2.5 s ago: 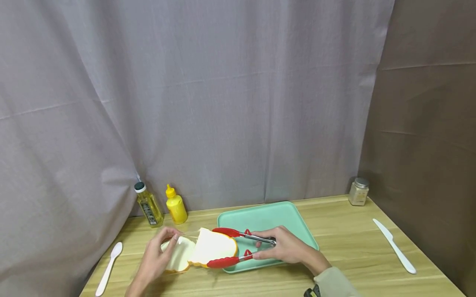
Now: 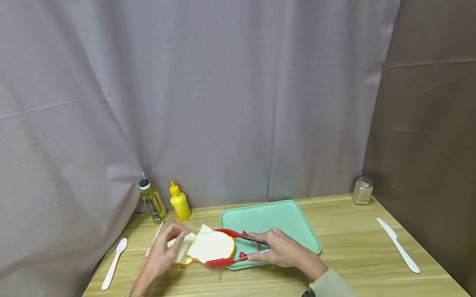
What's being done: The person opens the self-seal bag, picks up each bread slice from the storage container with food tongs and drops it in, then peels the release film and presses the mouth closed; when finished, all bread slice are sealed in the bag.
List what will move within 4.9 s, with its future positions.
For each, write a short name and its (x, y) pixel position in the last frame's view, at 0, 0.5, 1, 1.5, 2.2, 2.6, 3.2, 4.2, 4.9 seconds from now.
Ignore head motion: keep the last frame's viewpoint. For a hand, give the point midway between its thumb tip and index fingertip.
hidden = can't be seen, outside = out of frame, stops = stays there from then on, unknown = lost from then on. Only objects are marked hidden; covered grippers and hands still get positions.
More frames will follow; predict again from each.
red-tipped metal food tongs: (254, 247) (253, 247) (252, 247) (246, 246) (243, 245) (243, 245) (243, 247) (237, 244) (228, 245)
white bread slice with orange crust: (211, 245) (211, 245) (210, 245) (204, 242) (201, 242) (201, 243) (200, 244) (198, 242) (193, 242)
left hand: (195, 231) (195, 230) (195, 230) (196, 229) (193, 228) (193, 227) (205, 241) (203, 234) (201, 233)
right hand: (255, 245) (255, 245) (254, 245) (249, 244) (246, 243) (246, 243) (246, 245) (241, 242) (232, 243)

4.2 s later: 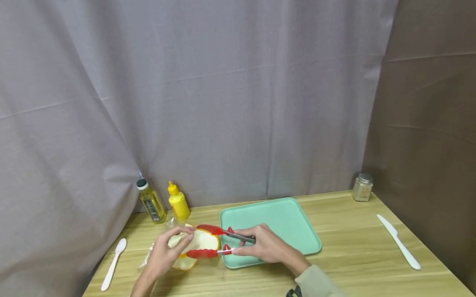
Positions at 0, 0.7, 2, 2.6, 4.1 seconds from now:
red-tipped metal food tongs: (237, 243) (228, 244) (213, 247) (214, 249) (231, 243)
white bread slice with orange crust: (197, 242) (191, 242) (185, 244) (185, 246) (189, 245)
right hand: (240, 242) (231, 242) (218, 243) (217, 245) (233, 240)

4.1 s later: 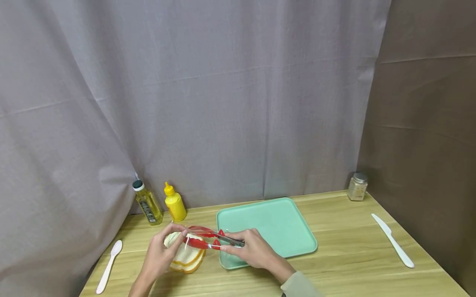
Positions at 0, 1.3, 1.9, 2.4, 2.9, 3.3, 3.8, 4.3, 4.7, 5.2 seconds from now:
red-tipped metal food tongs: (228, 243) (285, 231) (335, 224) (342, 225) stops
left hand: (196, 231) (198, 226) (199, 226) (204, 229) (201, 228) (200, 227) (207, 211) (232, 214) (229, 219) (225, 219)
right hand: (230, 240) (293, 230) (340, 218) (350, 221) (350, 227) (323, 209) (270, 215) (241, 217) (233, 220) (230, 220)

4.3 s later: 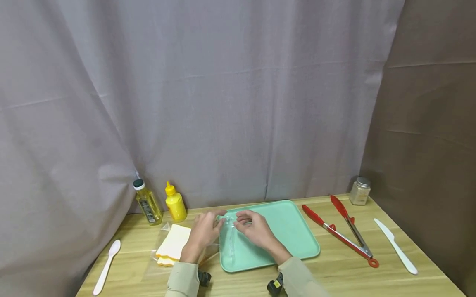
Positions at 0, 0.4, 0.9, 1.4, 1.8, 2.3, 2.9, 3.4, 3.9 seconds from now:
left hand: (234, 215) (231, 220) (226, 221) (230, 221) stops
right hand: (243, 219) (235, 222) stops

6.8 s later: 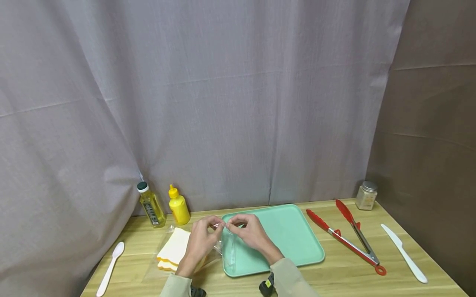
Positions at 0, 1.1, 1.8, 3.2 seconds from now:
thin clear release film strip: (231, 245) (230, 244) (229, 236) (241, 246)
right hand: (234, 224) (235, 225) (239, 226) (267, 252)

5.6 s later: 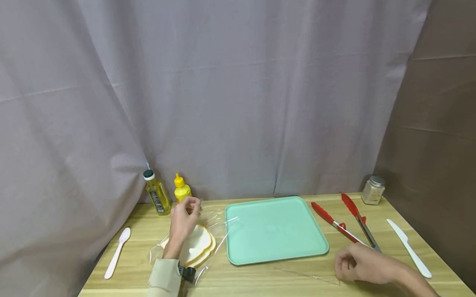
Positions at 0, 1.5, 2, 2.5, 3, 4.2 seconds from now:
white bread slice with orange crust: (192, 243) (191, 243) (214, 238) (246, 226) (269, 236) (267, 235)
white bread slice with orange crust: (202, 255) (201, 254) (226, 222) (253, 209) (275, 213) (271, 215)
clear self-seal plastic bag: (197, 243) (195, 240) (221, 226) (250, 214) (267, 220) (265, 222)
left hand: (208, 201) (203, 204) (206, 192) (224, 189) (237, 194) (235, 192)
right hand: (342, 269) (240, 220) (261, 202) (297, 194) (314, 188) (308, 188)

